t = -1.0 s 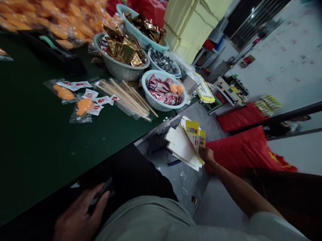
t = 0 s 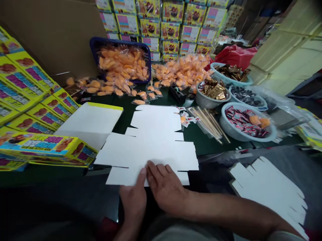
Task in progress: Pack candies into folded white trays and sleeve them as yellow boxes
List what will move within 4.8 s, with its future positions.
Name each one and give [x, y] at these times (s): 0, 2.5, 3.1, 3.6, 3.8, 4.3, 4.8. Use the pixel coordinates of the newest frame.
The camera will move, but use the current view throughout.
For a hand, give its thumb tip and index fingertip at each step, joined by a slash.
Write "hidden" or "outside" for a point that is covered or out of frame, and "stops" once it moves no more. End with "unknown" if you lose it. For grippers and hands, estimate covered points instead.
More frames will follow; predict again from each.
yellow and white folding cardboard box: [150, 146] [137, 143] [140, 150] [149, 152] [158, 150] [170, 143] [173, 142]
right hand: [152, 189]/[144, 167] [152, 141]/[150, 132] [152, 144]/[150, 129] unknown

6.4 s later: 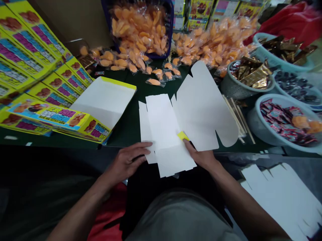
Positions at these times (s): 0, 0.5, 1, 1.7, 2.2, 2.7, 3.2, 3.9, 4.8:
yellow and white folding cardboard box: [179, 127] [176, 125] [177, 122] [179, 121] [179, 118] [177, 115] [176, 115] [176, 114] [181, 114]
left hand: [146, 157]/[152, 155] [152, 148]/[155, 149] [155, 148]/[161, 140] [153, 155]/[162, 141] [160, 145]/[161, 145] [159, 136]/[154, 127] [161, 138]/[158, 124] [172, 145]/[178, 142] [176, 144]/[181, 141]
right hand: [185, 140]/[186, 133] [175, 152]/[180, 137] [180, 142]/[181, 135] [181, 140]/[182, 137] [186, 148]/[183, 141] [186, 135]/[185, 129] [183, 133]/[184, 132] [185, 140]/[186, 143] [189, 139]/[186, 132]

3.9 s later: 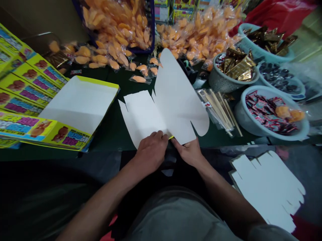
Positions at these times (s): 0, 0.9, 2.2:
left hand: [160, 146]/[166, 142] [164, 145]/[170, 141] [143, 151]/[153, 148]
right hand: [173, 139]/[175, 142] [176, 138]/[173, 132] [169, 142]/[169, 134]

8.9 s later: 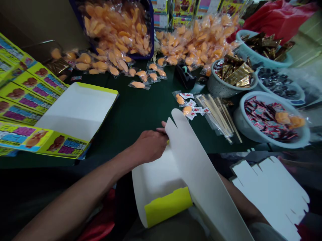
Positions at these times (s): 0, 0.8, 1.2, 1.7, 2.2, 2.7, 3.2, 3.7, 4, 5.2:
yellow and white folding cardboard box: [179, 175] [169, 134] [168, 132] [164, 127] [164, 125] [164, 126] [163, 126] stops
left hand: [163, 143]/[165, 142] [144, 126]/[143, 126] [145, 127]/[143, 127] [142, 132]/[143, 125] [143, 128]/[140, 126] [142, 135]/[140, 125] [140, 143]/[140, 125] [140, 149]/[139, 130] [140, 148]/[139, 127] [143, 133]/[140, 129]

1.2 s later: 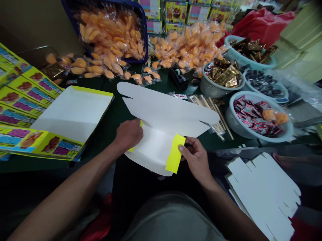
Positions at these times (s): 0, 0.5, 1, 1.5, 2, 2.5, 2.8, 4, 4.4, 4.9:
yellow and white folding cardboard box: [162, 132] [159, 128] [158, 126] [158, 127] [158, 126] [157, 127] [157, 127] [156, 126] stops
left hand: [140, 128]/[139, 128] [137, 133]/[138, 126] [138, 129]/[136, 127] [137, 136]/[136, 127] [136, 143]/[135, 127] [136, 149]/[135, 131] [135, 148]/[134, 128] [138, 134]/[136, 130] [137, 136]/[133, 126] [130, 138]/[127, 145]
right hand: [180, 147]/[183, 139] [181, 136]/[181, 135] [183, 135]/[182, 134] [183, 135]/[181, 133] [181, 135]/[180, 132] [181, 135]/[180, 132] [182, 135]/[180, 132] [179, 135]/[178, 131] stops

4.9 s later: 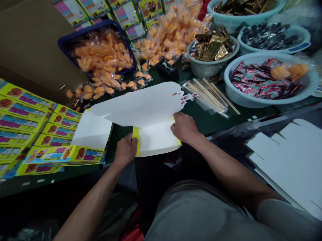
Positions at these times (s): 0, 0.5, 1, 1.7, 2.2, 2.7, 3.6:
yellow and white folding cardboard box: [152, 123] [156, 123] [160, 129] [159, 126] stops
left hand: [135, 138]/[134, 144] [139, 137]/[138, 131] [177, 163]/[173, 146] [172, 159]/[174, 151] [173, 158]/[174, 151] [174, 160]/[174, 155] [172, 157]/[173, 154]
right hand: [176, 124]/[175, 121] [180, 127]/[183, 126] [180, 123]/[182, 121] [175, 119]/[179, 116] [174, 118]/[177, 114] [182, 125]/[182, 118] [190, 130]/[187, 123]

